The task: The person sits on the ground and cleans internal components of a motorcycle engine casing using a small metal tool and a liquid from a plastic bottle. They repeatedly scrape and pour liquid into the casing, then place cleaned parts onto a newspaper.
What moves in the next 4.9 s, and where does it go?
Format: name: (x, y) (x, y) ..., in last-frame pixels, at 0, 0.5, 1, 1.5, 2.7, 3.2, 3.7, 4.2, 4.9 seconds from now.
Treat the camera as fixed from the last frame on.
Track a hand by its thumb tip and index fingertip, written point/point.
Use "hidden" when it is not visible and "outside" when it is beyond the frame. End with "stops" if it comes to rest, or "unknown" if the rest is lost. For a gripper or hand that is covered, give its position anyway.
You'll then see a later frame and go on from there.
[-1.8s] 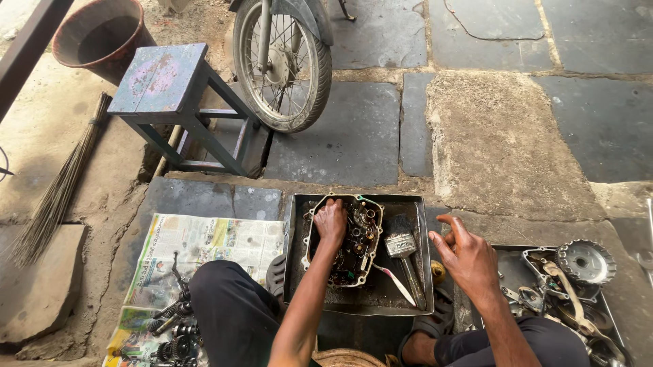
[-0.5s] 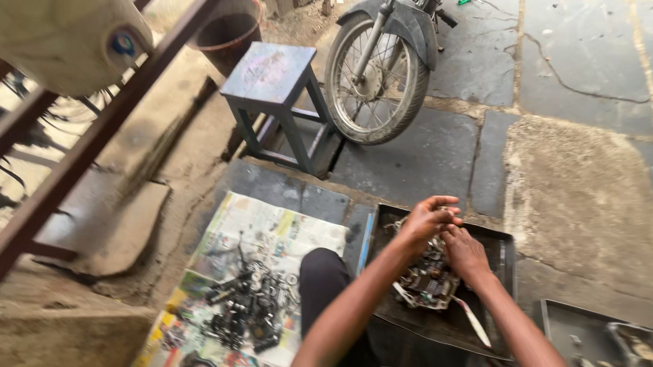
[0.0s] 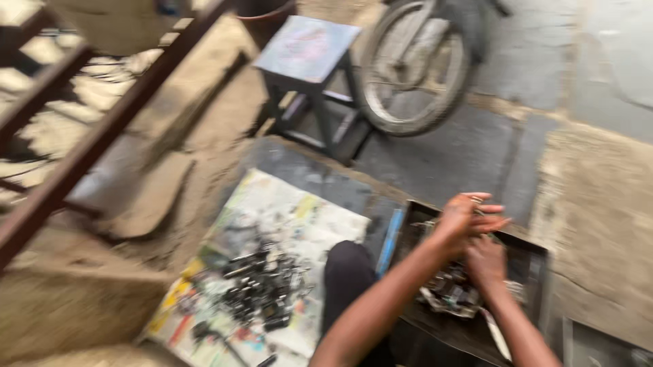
handful of small metal engine parts: (476, 209) (477, 206) (471, 204) (486, 236) (453, 213) (444, 201) (446, 215) (444, 222) hidden
black wire with small fitting: hidden hidden hidden hidden hidden (472, 225) (555, 245) (539, 237) (530, 231)
left hand: (471, 196)/(484, 198) (481, 208)/(488, 200) (483, 209)/(482, 201) (494, 236)/(499, 233) (452, 193)/(459, 207) (445, 183)/(451, 190) (451, 198)/(450, 198) (452, 206)/(453, 205) (467, 209)/(460, 219)
right hand: (467, 248)/(467, 242) (477, 250)/(472, 236) (467, 241)/(464, 234) (521, 258)/(510, 262) (495, 210)/(496, 210) (461, 247)/(466, 251) (547, 268)/(546, 267) (540, 251)/(538, 252) (493, 302)/(500, 301)

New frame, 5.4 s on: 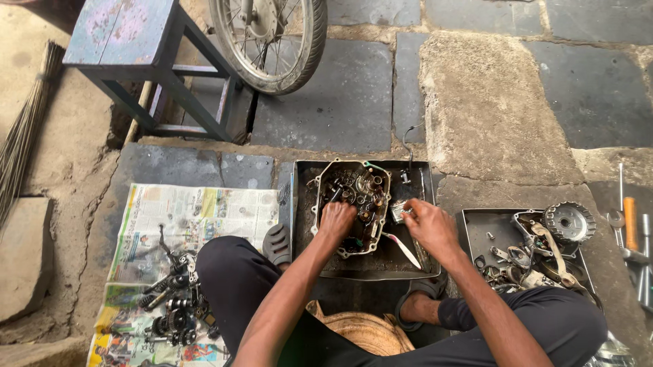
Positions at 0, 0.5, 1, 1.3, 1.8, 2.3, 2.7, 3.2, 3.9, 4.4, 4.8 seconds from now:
handful of small metal engine parts: hidden hidden (334, 173) (340, 185) (322, 170) (317, 171) (319, 173) (323, 172) (331, 190) (310, 171) (316, 170)
left hand: (348, 206)/(347, 212) (355, 188)/(348, 190) (337, 159)/(342, 154) (338, 166)/(345, 176) (311, 148)/(325, 155) (308, 149)/(320, 155) (313, 153)/(324, 159) (318, 154)/(330, 161) (329, 161)/(341, 170) (300, 146)/(311, 155) (308, 147)/(319, 155)
right hand: (405, 216)/(411, 211) (365, 211)/(367, 204) (354, 212)/(352, 213) (352, 185)/(344, 177) (333, 208)/(338, 205) (343, 205)/(344, 203) (345, 203)/(346, 195) (356, 205)/(343, 198) (334, 180)/(336, 169) (326, 219)/(324, 218) (336, 216)/(329, 213)

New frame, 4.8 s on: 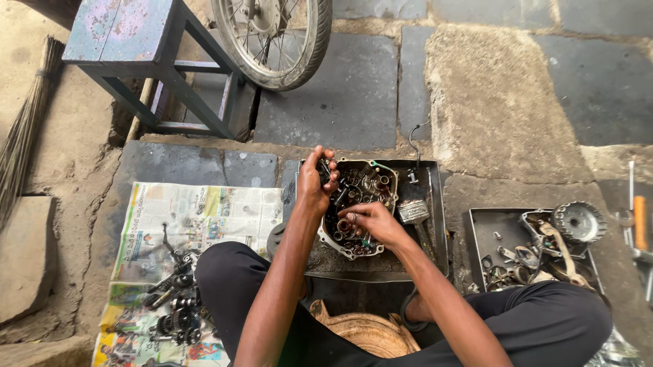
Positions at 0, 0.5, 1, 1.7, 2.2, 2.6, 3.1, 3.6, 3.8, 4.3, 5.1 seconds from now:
pink and white toothbrush: (409, 251) (409, 251) (409, 251) (409, 251) (409, 251) (409, 251) (409, 251) (409, 251) (409, 251) (399, 239) (414, 229)
handful of small metal engine parts: (324, 170) (328, 176) (324, 177) (321, 171) (317, 170) (320, 170) (324, 175) (347, 188) (342, 190) (330, 197) (341, 190)
small metal ring: (351, 217) (393, 233) (397, 240) hidden hidden hidden hidden hidden hidden hidden hidden
left hand: (317, 147)/(328, 155) (325, 153)/(335, 162) (320, 155)/(330, 163) (313, 145)/(324, 153) (308, 144)/(320, 151) (312, 143)/(323, 151) (317, 149)/(330, 158) (346, 164)/(360, 173) (333, 169)/(355, 166) (321, 183)/(326, 175) (324, 169)/(336, 162)
right hand: (344, 216)/(337, 214) (390, 230)/(387, 229) (396, 236)/(388, 235) (379, 233)/(380, 228) (357, 219)/(347, 203) (352, 218)/(345, 205) (355, 207)/(354, 204) (372, 183)/(368, 179) (355, 187)/(352, 178) (402, 242)/(408, 238) (423, 241)/(422, 232)

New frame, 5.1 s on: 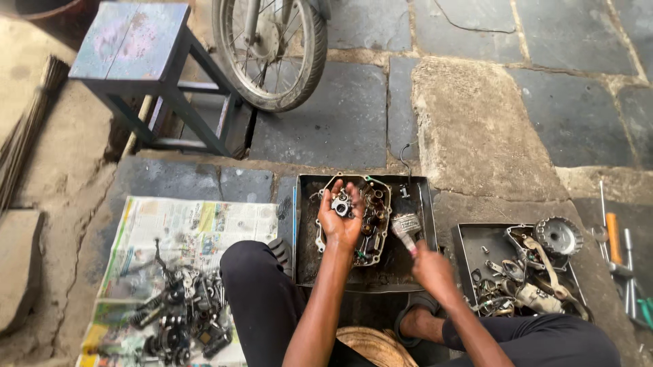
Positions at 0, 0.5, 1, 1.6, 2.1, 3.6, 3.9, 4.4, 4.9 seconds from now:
pink and white toothbrush: (409, 244) (364, 239) (356, 243) (352, 251) (373, 235) (359, 242) (361, 241) (355, 237) (362, 226)
handful of small metal engine parts: (342, 205) (352, 219) (346, 222) (339, 225) (342, 222) (355, 215) (353, 215) (346, 217) (355, 215)
left hand: (326, 185)/(338, 178) (337, 202)/(351, 209) (335, 204)/(346, 211) (325, 202)/(338, 211) (332, 201)/(347, 192) (346, 192)/(354, 205) (350, 194)/(358, 207) (330, 195)/(348, 204) (343, 202)/(359, 198)
right hand: (418, 256)/(416, 247) (378, 274)/(364, 235) (372, 277)/(362, 243) (363, 286)/(359, 243) (381, 272)/(375, 239) (363, 264)/(364, 235) (366, 257)/(368, 226) (364, 269)/(360, 233) (374, 262)/(366, 224)

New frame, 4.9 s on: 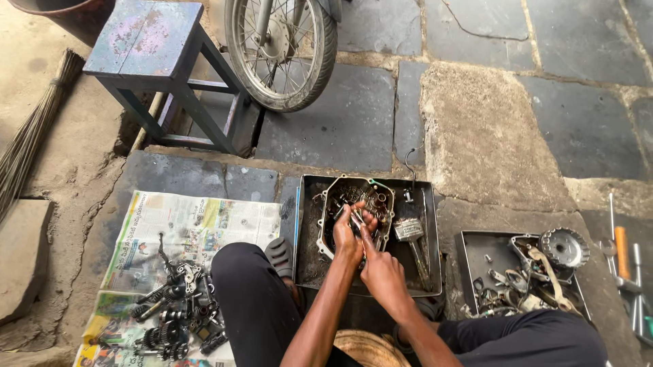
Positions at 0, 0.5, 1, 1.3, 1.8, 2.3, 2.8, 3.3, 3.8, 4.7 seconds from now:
pink and white toothbrush: (363, 230) (370, 236) (367, 242) (365, 245) (362, 250) (359, 230) (356, 235) (374, 227) (362, 236) (392, 236)
handful of small metal engine parts: (357, 219) (346, 214) (352, 209) (347, 212) (352, 212) (353, 215) (354, 215) (343, 217) (355, 219) (354, 222)
left hand: (345, 206)/(362, 202) (329, 198)/(344, 197) (341, 193)/(354, 185) (341, 194)/(353, 199) (340, 198)/(363, 188) (340, 193)/(355, 202) (340, 196)/(356, 211) (328, 199)/(343, 202) (340, 197)/(355, 203) (340, 201)/(361, 213)
right hand: (374, 268)/(367, 228) (379, 261)/(376, 230) (371, 242)/(375, 247) (382, 261)/(376, 235) (374, 259)/(375, 261) (378, 273)/(368, 241) (364, 267)/(360, 242) (384, 262)/(379, 235) (379, 269)/(371, 238) (406, 267)/(403, 241)

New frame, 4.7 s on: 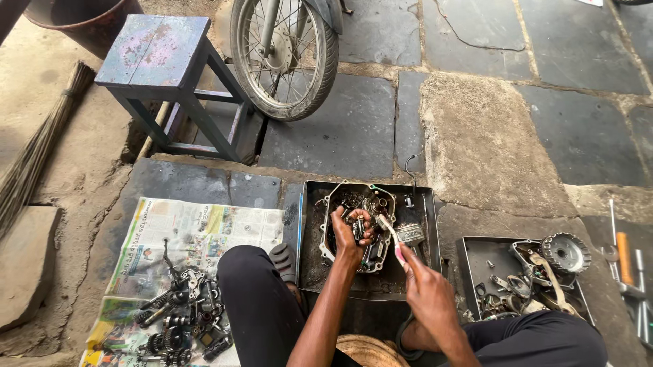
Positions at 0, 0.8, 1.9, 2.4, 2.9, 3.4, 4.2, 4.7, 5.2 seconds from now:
pink and white toothbrush: (395, 241) (378, 236) (361, 242) (378, 240) (359, 256) (362, 262) (378, 237) (347, 242) (363, 250)
handful of small metal engine parts: (357, 227) (347, 222) (357, 223) (351, 223) (351, 228) (352, 231) (342, 222) (341, 226) (354, 232)
left hand: (343, 207)/(363, 218) (339, 201)/(353, 211) (340, 206)/(353, 225) (337, 209)/(351, 209) (348, 209)/(349, 223) (343, 209)/(346, 222) (328, 204)/(339, 207) (330, 205)/(339, 214) (345, 216)/(356, 218)
right hand: (409, 271)/(405, 246) (396, 267)/(386, 241) (372, 274)/(364, 248) (391, 276)/(383, 248) (370, 284)/(363, 259) (371, 285)/(364, 262) (394, 261)/(384, 246) (369, 272)/(361, 249) (381, 277)/(372, 257)

